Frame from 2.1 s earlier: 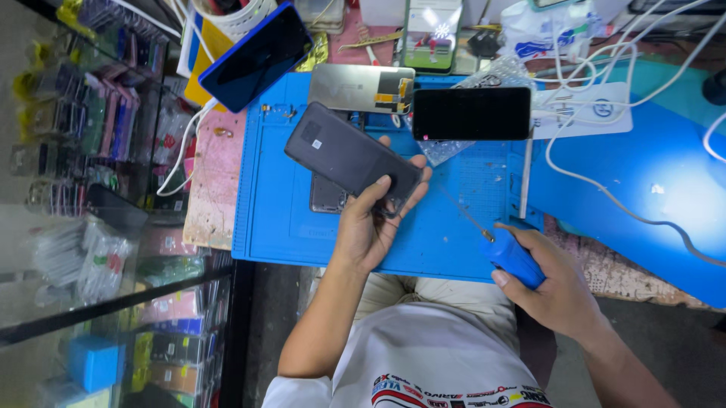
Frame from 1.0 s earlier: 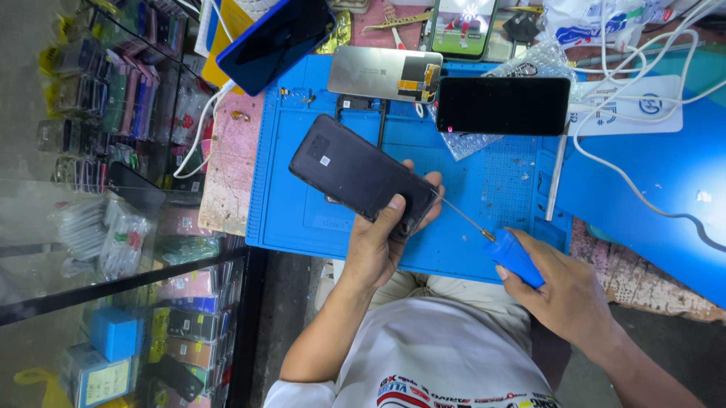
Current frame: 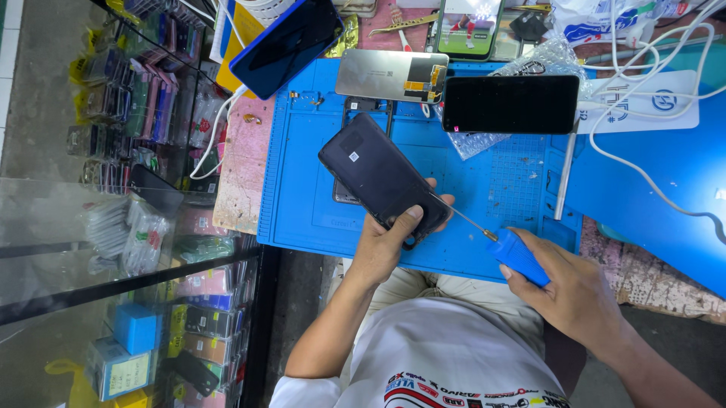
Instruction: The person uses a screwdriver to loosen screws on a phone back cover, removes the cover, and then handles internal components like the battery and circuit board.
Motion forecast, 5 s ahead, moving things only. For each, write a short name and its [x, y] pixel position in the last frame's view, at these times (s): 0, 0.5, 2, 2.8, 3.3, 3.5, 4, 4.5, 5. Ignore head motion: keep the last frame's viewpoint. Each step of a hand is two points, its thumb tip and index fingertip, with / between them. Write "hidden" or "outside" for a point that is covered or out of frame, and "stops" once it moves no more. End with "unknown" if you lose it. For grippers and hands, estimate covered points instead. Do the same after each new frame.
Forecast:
black phone back cover: [382, 179] [381, 183] [372, 174] [387, 185] [407, 209] [408, 212] [414, 225] [407, 218] [404, 214]
left hand: [420, 207]/[430, 183] [413, 214]/[423, 189] [400, 210]/[411, 186] [413, 222]/[426, 200] [424, 249]/[440, 233] [424, 254]/[439, 236] [424, 266]/[441, 252] [420, 259]/[436, 244] [419, 255]/[434, 240]

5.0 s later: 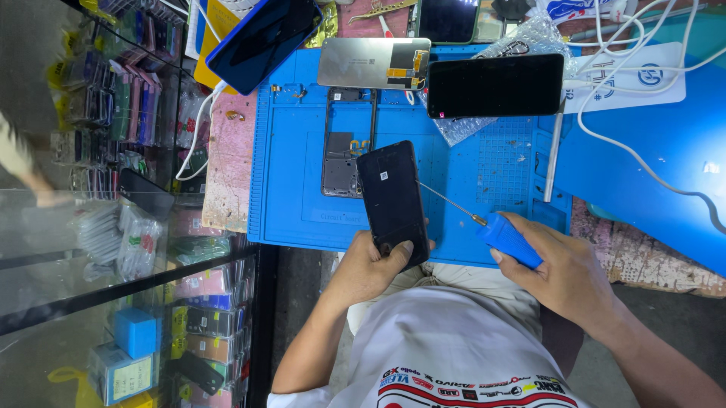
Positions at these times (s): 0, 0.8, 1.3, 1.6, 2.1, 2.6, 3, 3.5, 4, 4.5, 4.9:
black phone back cover: [392, 204] [433, 220] [365, 186] [368, 188] [369, 191] [370, 195] [372, 203] [372, 210] [376, 205] [416, 195] [402, 111]
blue electric screwdriver tool: [504, 237] [507, 209] [528, 255] [531, 258] [526, 259] [527, 256] [528, 251] [535, 248] [531, 251] [487, 232] [515, 227]
left hand: [410, 245]/[424, 228] [389, 297]/[425, 226] [396, 184]/[417, 169] [404, 185]/[410, 180] [404, 189]/[411, 180] [404, 194]/[407, 184] [407, 204]/[408, 195] [405, 215]/[407, 206] [409, 211]/[410, 201] [437, 220]/[441, 215] [404, 170]/[424, 159]
right hand: [495, 260]/[502, 218] [512, 218]/[486, 194] [516, 279]/[522, 233] [524, 282]/[530, 237] [518, 281]/[527, 238] [518, 279]/[528, 236] [519, 276]/[529, 234] [524, 271]/[535, 229] [523, 274]/[533, 231] [492, 258]/[481, 219] [499, 248]/[507, 201]

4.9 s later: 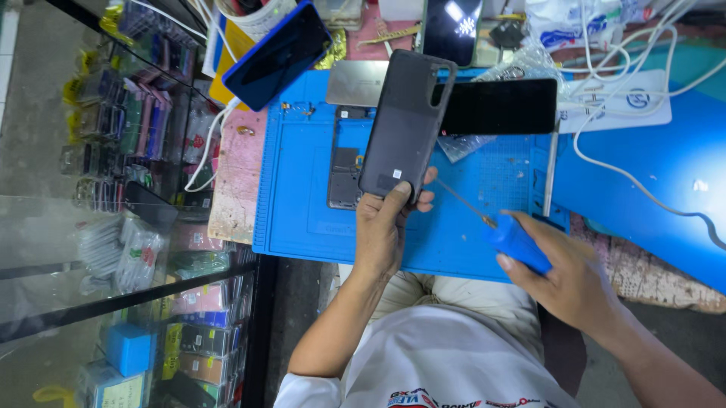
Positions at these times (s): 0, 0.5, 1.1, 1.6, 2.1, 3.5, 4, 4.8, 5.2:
black phone back cover: [406, 127] [420, 152] [384, 162] [384, 163] [386, 165] [395, 167] [396, 168] [400, 173] [402, 176]
blue electric screwdriver tool: [513, 239] [521, 235] [523, 256] stops
left hand: [407, 182]/[426, 173] [434, 209]/[437, 204] [424, 208]/[433, 207] [424, 210]/[435, 208] [424, 212]/[435, 206] [431, 216]/[443, 209] [430, 220]/[441, 212] [433, 225]/[444, 216] [433, 227]/[443, 218]
right hand: [498, 259]/[505, 214] [509, 257]/[519, 214] [516, 280]/[521, 234] stops

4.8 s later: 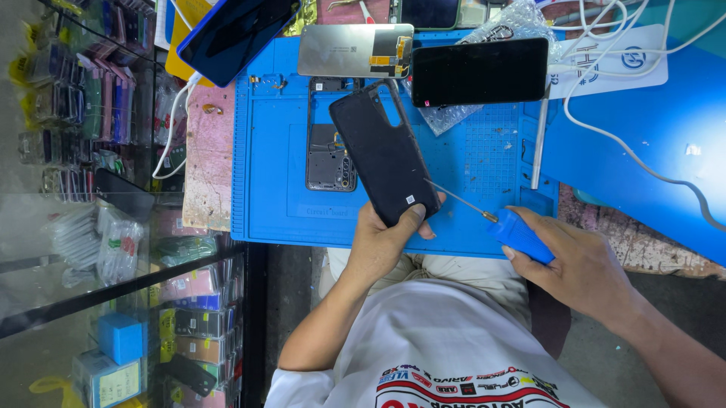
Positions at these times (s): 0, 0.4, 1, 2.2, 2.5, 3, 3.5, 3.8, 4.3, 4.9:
black phone back cover: [385, 154] [387, 157] [381, 156] [395, 170] [397, 173] [401, 179] [404, 187] [412, 194] [445, 198] [404, 188]
blue electric screwdriver tool: [515, 233] [514, 232] [514, 233] [515, 231] [514, 231] [515, 229] [513, 228] [516, 226] [494, 240] [532, 217]
left hand: [422, 208]/[433, 199] [422, 211]/[432, 201] [419, 208]/[429, 196] [426, 222]/[437, 214] [426, 226]/[437, 218] [429, 233]/[440, 225] [428, 239]/[440, 231] [434, 246]/[445, 234] [434, 229]/[449, 217] [400, 174]/[414, 151]
right hand: [508, 258]/[514, 211] [506, 258]/[513, 211] [506, 257]/[512, 211] [505, 255]/[515, 210] [504, 256]/[515, 210] [506, 253]/[516, 208] [505, 251]/[515, 208] [507, 245]/[518, 204] [499, 251]/[482, 220] [519, 241]/[530, 187]

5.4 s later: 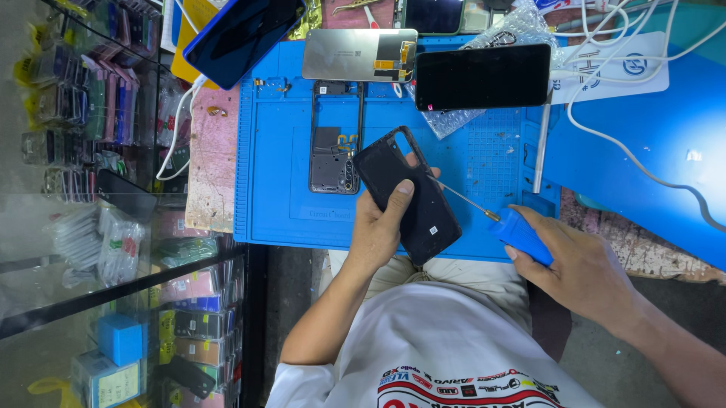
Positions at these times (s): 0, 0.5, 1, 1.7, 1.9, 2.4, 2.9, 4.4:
black phone back cover: [407, 195] [413, 202] [414, 209] [412, 211] [413, 212] [417, 218] [419, 218] [424, 226]
left hand: [408, 182]/[418, 157] [412, 190]/[421, 165] [412, 196]/[423, 173] [412, 198]/[423, 174] [414, 199]/[424, 175] [418, 203]/[429, 180] [421, 204]/[432, 181] [424, 211]/[435, 189]

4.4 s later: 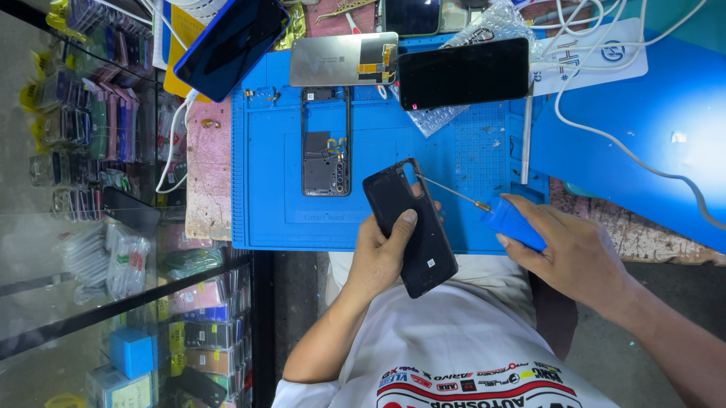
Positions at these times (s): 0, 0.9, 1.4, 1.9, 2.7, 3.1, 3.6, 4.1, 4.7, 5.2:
black phone back cover: [411, 228] [434, 207] [386, 227] [386, 227] [443, 193] [399, 187] [400, 192] [406, 206] [403, 215] [401, 222]
blue electric screwdriver tool: [508, 222] [540, 233] [574, 220] [610, 205] [568, 220] [525, 219] [524, 219] [525, 216] [525, 213] [535, 203]
left hand: [413, 213]/[424, 191] [439, 214]/[427, 170] [414, 266]/[407, 250] [284, 235]/[274, 238] [453, 191]/[448, 171] [405, 171]/[422, 153] [412, 178]/[426, 158] [416, 192]/[429, 172] [413, 200]/[426, 182] [413, 216]/[427, 191]
right hand: [503, 245]/[508, 199] [538, 260]/[538, 209] unknown

